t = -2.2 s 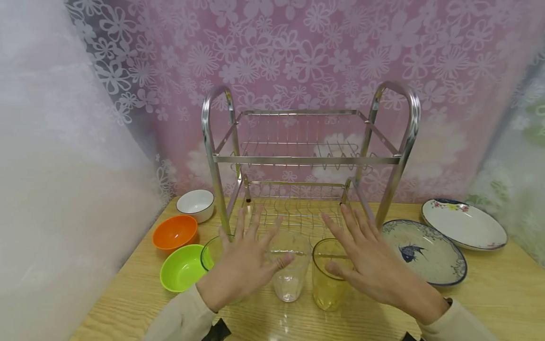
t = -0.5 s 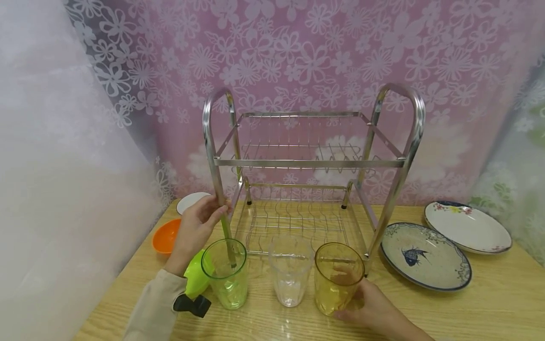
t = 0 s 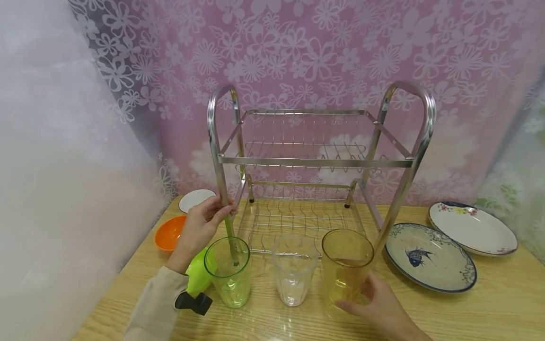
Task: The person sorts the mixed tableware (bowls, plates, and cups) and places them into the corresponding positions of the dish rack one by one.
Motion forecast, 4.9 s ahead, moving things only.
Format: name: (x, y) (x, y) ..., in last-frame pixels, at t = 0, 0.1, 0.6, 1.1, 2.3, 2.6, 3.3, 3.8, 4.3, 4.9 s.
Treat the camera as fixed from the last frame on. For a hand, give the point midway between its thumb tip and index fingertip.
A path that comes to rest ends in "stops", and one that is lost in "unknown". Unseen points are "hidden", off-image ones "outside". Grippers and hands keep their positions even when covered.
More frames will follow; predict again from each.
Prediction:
yellow translucent cup: (345, 268) (350, 261) (334, 222) (299, 204) (272, 191) stops
right hand: (344, 280) (349, 271) (351, 216) (302, 179) (267, 169) (268, 168) (311, 176) (329, 228) (304, 278) (296, 281)

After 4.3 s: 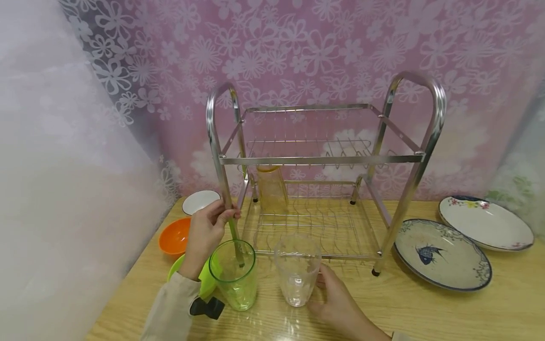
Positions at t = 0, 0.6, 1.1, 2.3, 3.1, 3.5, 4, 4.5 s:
clear colorless cup: (297, 271) (302, 269) (314, 265) (328, 219) (320, 193) (309, 191) (304, 191) (303, 191)
right hand: (310, 279) (303, 283) (311, 278) (343, 199) (322, 174) (314, 173) (309, 172) (309, 173)

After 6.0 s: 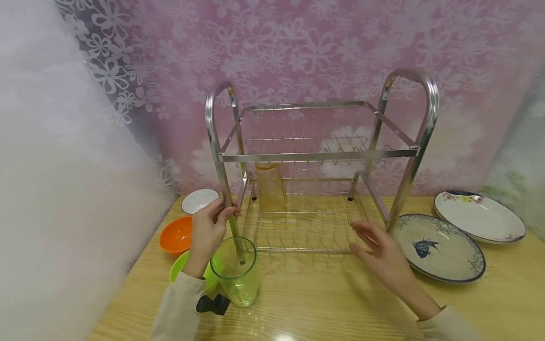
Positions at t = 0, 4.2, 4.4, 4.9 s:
white plate with colorful flowers: (479, 217) hidden (395, 65) (373, 94)

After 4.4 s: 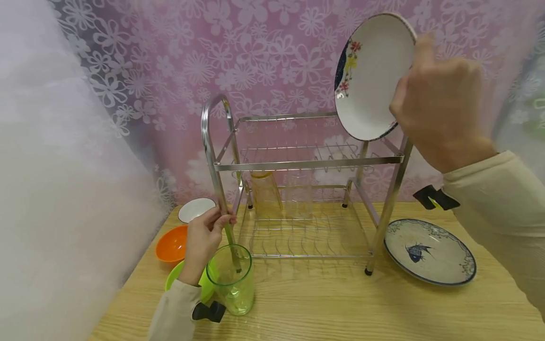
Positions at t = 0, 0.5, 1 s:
white plate with colorful flowers: (377, 78) (360, 104) (353, 114)
right hand: (421, 65) (389, 87) (380, 100)

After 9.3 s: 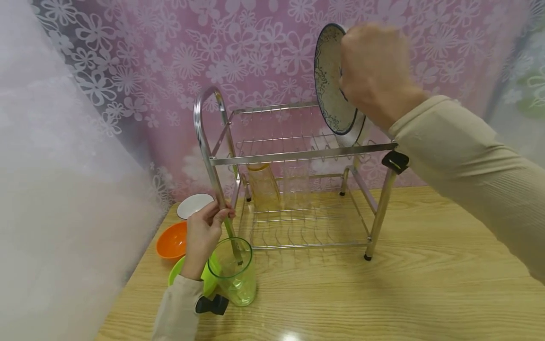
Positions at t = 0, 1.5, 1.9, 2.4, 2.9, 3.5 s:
blue-rimmed plate with fish design: (337, 81) (337, 106) stops
right hand: (363, 67) (354, 74) (422, 84) (387, 180) (379, 194) (378, 194)

